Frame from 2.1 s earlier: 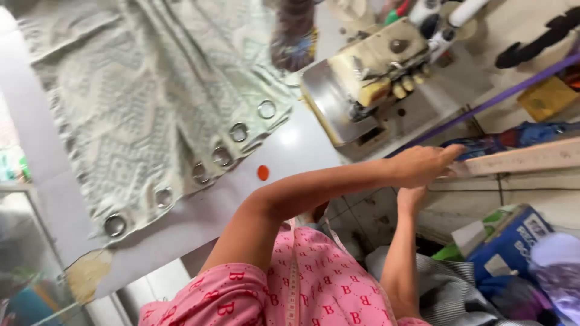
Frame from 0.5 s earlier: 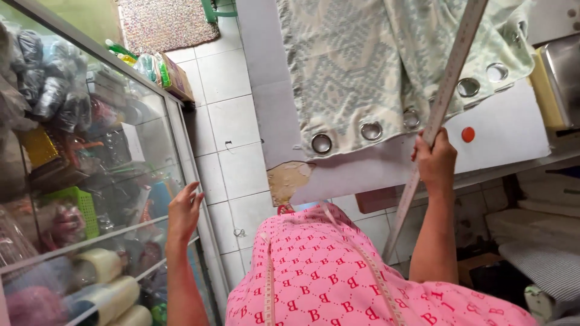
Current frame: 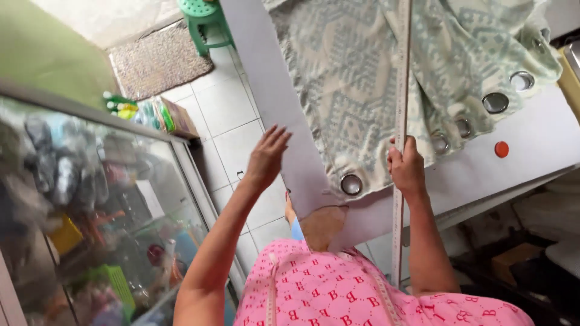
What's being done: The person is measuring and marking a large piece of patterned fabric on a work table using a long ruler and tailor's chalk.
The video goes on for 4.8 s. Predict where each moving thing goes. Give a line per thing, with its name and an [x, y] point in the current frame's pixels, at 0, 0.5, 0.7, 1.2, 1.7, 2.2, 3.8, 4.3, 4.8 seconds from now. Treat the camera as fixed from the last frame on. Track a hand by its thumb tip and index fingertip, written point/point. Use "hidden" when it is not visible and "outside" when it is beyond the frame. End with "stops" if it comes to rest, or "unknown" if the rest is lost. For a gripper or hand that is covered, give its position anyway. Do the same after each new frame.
long metal ruler: [401, 127] [388, 99] [388, 93] [377, 76] [370, 18] outside [409, 52] [375, 48] [370, 59]
green patterned curtain fabric with eyelets: [381, 63] [381, 63] [381, 63] [381, 63] [381, 63] outside outside [332, 9] [327, 11]
left hand: [287, 144]/[292, 132] [322, 141]/[334, 112] [317, 162]/[334, 126] [295, 132]/[302, 130] outside outside outside unknown
right hand: [392, 145]/[392, 142] [378, 122]/[377, 117] [377, 121]/[377, 118] [360, 93]/[368, 90] [359, 34]/[378, 17] [340, 27]/[354, 5] [406, 77]/[417, 65] [351, 80]/[376, 61] [364, 78]/[379, 63]

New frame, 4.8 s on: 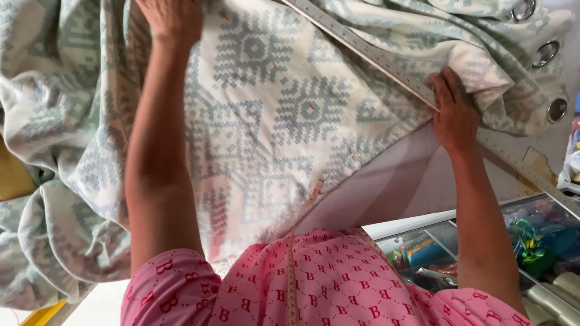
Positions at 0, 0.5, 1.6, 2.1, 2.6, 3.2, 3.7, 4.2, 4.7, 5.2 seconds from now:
long metal ruler: [408, 81] [418, 94] [331, 152] [331, 147] [335, 155] [350, 165] stops
green patterned curtain fabric with eyelets: [254, 95] [240, 101] [267, 103] stops
right hand: [437, 98]/[435, 77] [432, 118]/[441, 100] [373, 202]/[380, 187] [403, 235]/[408, 222] [401, 241]/[406, 226] [407, 236]/[412, 227] [410, 232]/[414, 223] stops

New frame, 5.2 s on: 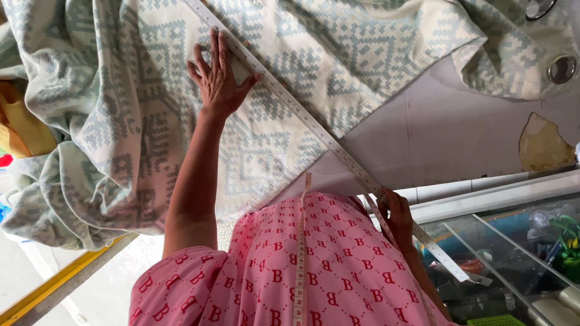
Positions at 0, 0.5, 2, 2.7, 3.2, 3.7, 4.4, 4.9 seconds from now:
long metal ruler: [313, 125] [314, 126] [316, 127] [294, 110] [282, 99] [272, 88] [263, 78] [266, 79]
round orange tailor's chalk: hidden hidden hidden hidden hidden hidden outside [206, 2]
right hand: [384, 203]/[384, 190] [383, 201]/[385, 190] [383, 201]/[385, 190] outside unknown

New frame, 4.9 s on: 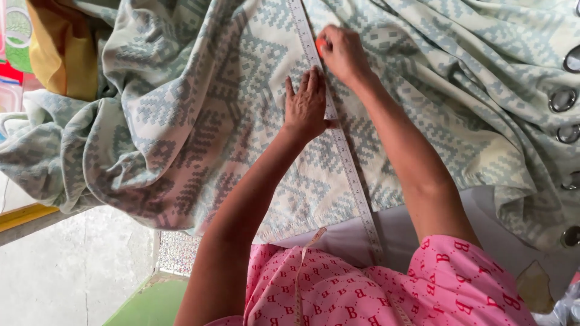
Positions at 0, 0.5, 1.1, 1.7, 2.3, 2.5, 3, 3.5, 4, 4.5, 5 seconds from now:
long metal ruler: [337, 131] [343, 145] [358, 179] [364, 190] [365, 194] [364, 193] [364, 196] [347, 155] [386, 166] [404, 153] [394, 151]
round orange tailor's chalk: [320, 45] [329, 67] [378, 181] [375, 190] [384, 211] [381, 208] [382, 211] [399, 224] [417, 237] [433, 230] [426, 233]
left hand: [339, 126]/[322, 72] [340, 128]/[324, 72] [343, 129]/[327, 76] [350, 142]/[331, 80] stops
right hand: [326, 43]/[322, 43] [336, 67]/[330, 63] [386, 180]/[377, 180] [379, 194]/[376, 189] [388, 213]/[386, 205] [385, 209]/[382, 204] [387, 212]/[382, 211] [365, 243]/[383, 232] [407, 233]/[416, 227] [424, 225]/[431, 217] [411, 226]/[421, 220]

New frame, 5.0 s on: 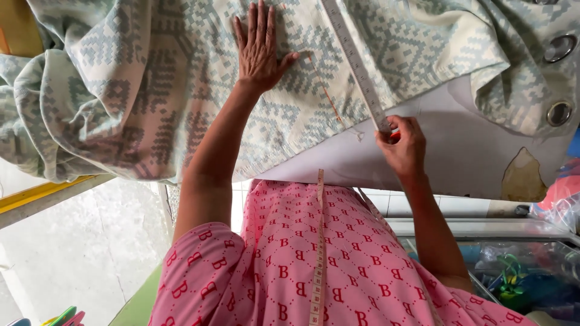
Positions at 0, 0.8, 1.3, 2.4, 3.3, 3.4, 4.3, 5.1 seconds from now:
long metal ruler: [350, 54] [298, 64] [300, 62] [306, 66] [305, 63] [304, 62] [308, 71] [327, 113]
round orange tailor's chalk: [395, 136] hidden hidden hidden hidden hidden hidden [344, 119]
left hand: [297, 56]/[270, 7] [277, 26]/outside [281, 26]/outside [294, 41]/outside [296, 41]/outside [297, 40]/outside [295, 49]/[285, 18] [312, 82]/[284, 17]
right hand: [380, 133]/[388, 123] [347, 164]/[355, 154] [346, 165]/[354, 154] [349, 161]/[357, 152] [350, 162]/[357, 151] [350, 162]/[357, 152] [351, 163]/[359, 149] [348, 120]/[348, 112]

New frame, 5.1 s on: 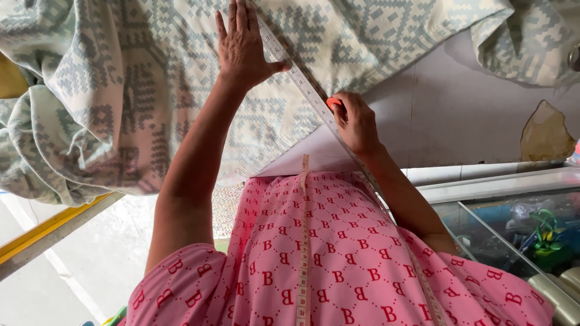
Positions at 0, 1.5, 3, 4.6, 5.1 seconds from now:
long metal ruler: [314, 100] [314, 103] [299, 83] [286, 67] [302, 85]
round orange tailor's chalk: [333, 103] [317, 84] [288, 45] outside [315, 79]
right hand: [337, 104]/[336, 96] [320, 84]/[318, 84] [290, 49]/[286, 40] outside [317, 82]/[314, 80]

